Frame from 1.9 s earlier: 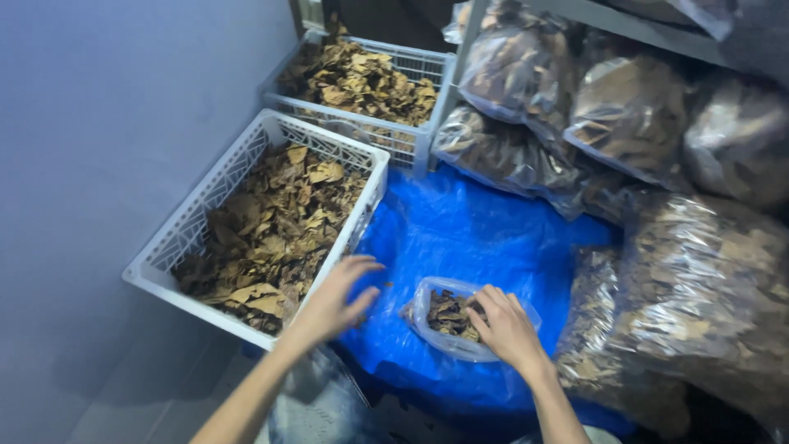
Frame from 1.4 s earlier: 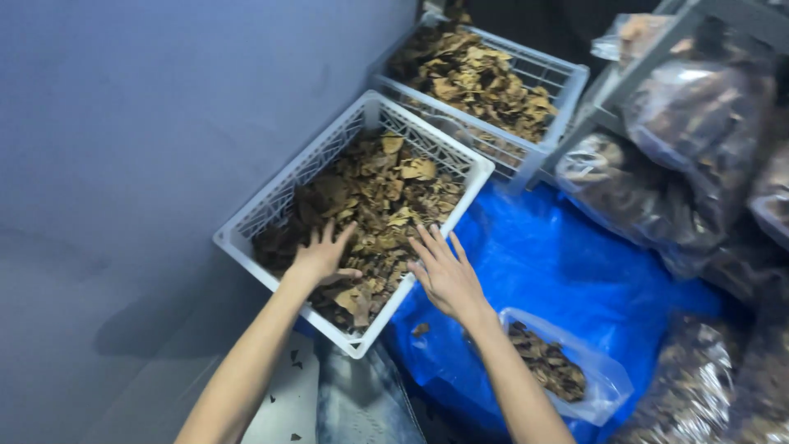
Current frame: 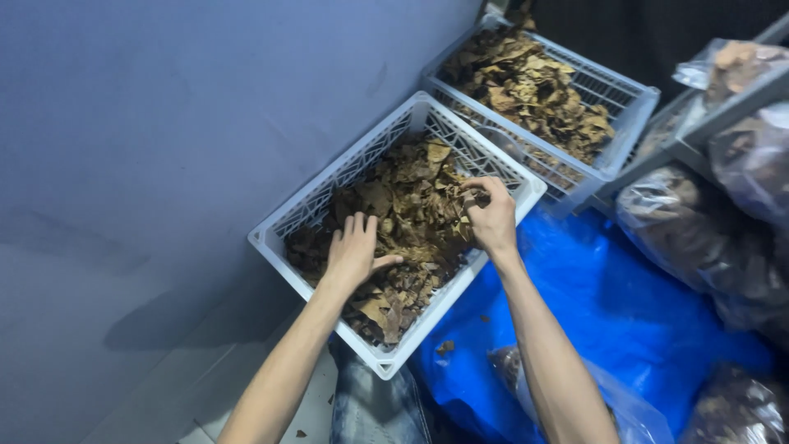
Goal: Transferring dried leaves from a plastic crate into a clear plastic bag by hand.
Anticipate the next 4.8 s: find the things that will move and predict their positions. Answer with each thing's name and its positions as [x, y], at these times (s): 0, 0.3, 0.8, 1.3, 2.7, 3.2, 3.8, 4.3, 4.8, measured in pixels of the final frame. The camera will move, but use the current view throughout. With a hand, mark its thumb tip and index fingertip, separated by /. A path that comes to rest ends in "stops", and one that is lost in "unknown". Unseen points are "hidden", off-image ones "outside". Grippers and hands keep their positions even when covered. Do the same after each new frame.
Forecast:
small clear plastic bag: [604, 401] [604, 401] [604, 401] [600, 424] [587, 417] [592, 419] [576, 408] [575, 408] [589, 433]
handful of dried leaves: [473, 202] [550, 244] [664, 374] [567, 395] hidden hidden hidden hidden hidden
left hand: [399, 264]/[373, 228] [408, 242]/[400, 232] [544, 380]/[550, 370] [550, 407]/[556, 349] [543, 414]/[574, 363] [567, 413]/[588, 395] [580, 442]/[598, 415] [576, 439]/[598, 415] [560, 415]/[589, 413]
right hand: [471, 197]/[464, 187] [563, 222]/[565, 206] [667, 356]/[678, 350] [569, 411]/[563, 398] [528, 407]/[531, 368] [613, 418]/[628, 397] outside/[643, 418] outside/[648, 425] outside/[668, 432]

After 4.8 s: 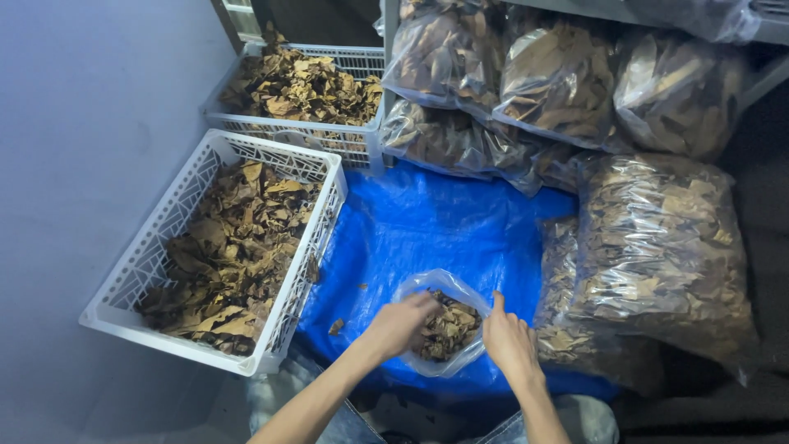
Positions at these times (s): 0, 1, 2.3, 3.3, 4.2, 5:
small clear plastic bag: [441, 323] [440, 320] [427, 306] [433, 303] [430, 301] [422, 295]
left hand: [415, 322]/[436, 308] [384, 300]/[393, 289] [381, 317]/[380, 279] [380, 312]/[391, 282] [395, 307]/[391, 264] [252, 311]/[237, 266]
right hand: [492, 318]/[499, 290] [410, 325]/[402, 298] [502, 319]/[486, 308] [482, 317]/[476, 289] [469, 301]/[472, 276] [266, 273]/[256, 245]

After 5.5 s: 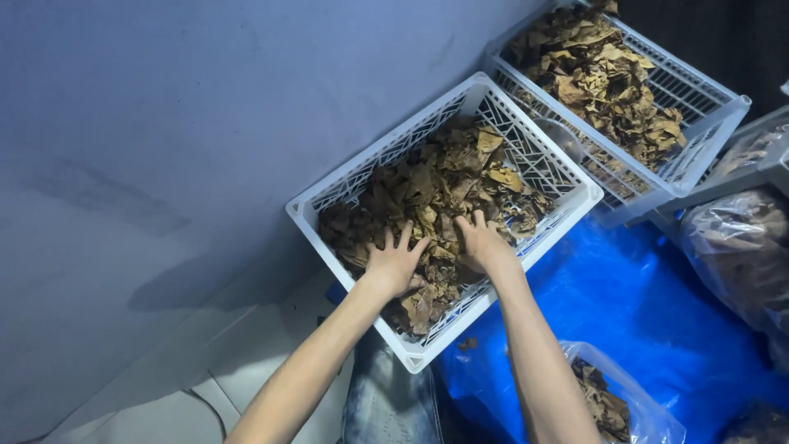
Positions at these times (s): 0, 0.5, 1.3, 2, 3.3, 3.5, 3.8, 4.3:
small clear plastic bag: [613, 401] [613, 401] [613, 401] [611, 425] [620, 434] [610, 423] [601, 412] outside
handful of dried leaves: [466, 245] [474, 230] [646, 321] [603, 404] hidden hidden hidden hidden
left hand: [422, 285]/[425, 243] [420, 282]/[422, 244] [536, 316]/[533, 309] [570, 387]/[574, 353] [579, 405]/[575, 371] [590, 415]/[589, 381] [580, 414]/[584, 381] [601, 429]/[607, 387]
right hand: [459, 262]/[456, 224] [481, 231]/[473, 211] [669, 344]/[656, 311] [637, 429]/[619, 401] [569, 429]/[567, 390] [550, 412]/[544, 386] [545, 402]/[534, 382] outside/[614, 424]

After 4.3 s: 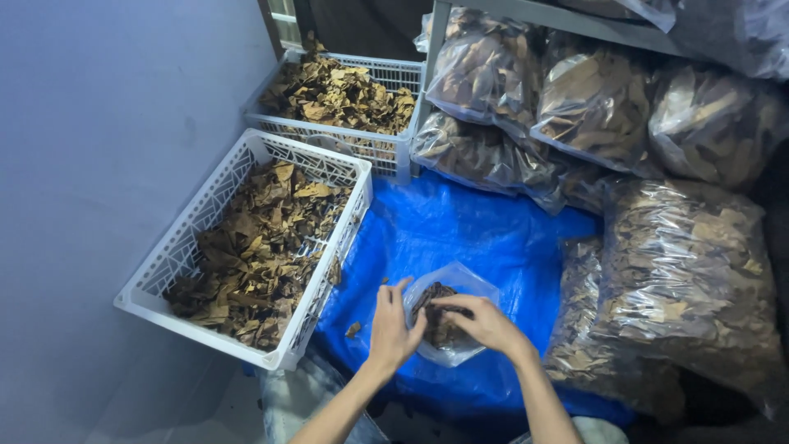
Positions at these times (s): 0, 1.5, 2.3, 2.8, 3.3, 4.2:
small clear plastic bag: [451, 314] [444, 317] [442, 322] [434, 320] [446, 323] [440, 321]
left hand: [423, 312]/[413, 281] [449, 344]/[451, 303] [446, 341]/[445, 296] [478, 339]/[475, 335] [434, 329]/[447, 308] [397, 313]/[404, 300]
right hand: [449, 316]/[432, 303] [499, 328]/[494, 309] [489, 324]/[488, 309] [482, 317]/[487, 343] [485, 320]/[501, 302] [417, 346]/[401, 330]

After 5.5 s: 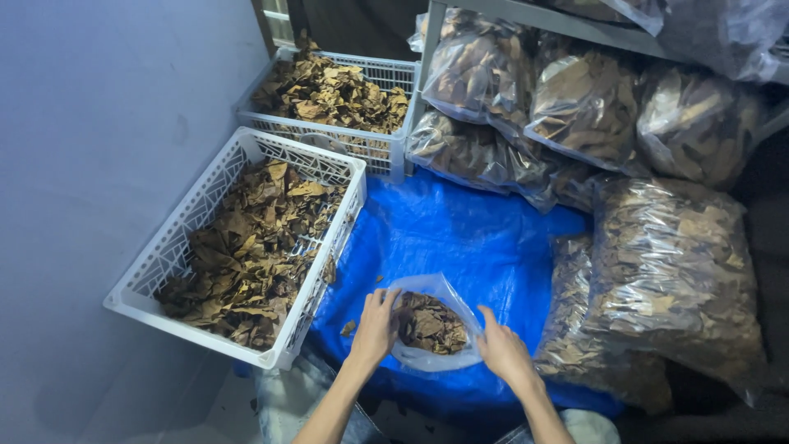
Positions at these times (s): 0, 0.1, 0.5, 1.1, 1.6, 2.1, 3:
small clear plastic bag: [432, 324] [435, 322] [443, 315] [442, 296] stops
left hand: [393, 317]/[401, 291] [387, 318]/[399, 285] [381, 319]/[398, 279] [345, 300]/[343, 276] [256, 306]/[239, 265] [253, 297]/[257, 265] [248, 267]/[234, 257]
right hand: [472, 335]/[479, 306] [488, 329]/[482, 306] [500, 321]/[497, 299] [455, 310]/[454, 295] [289, 275]/[281, 254] [277, 254]/[249, 227] [281, 232]/[263, 220]

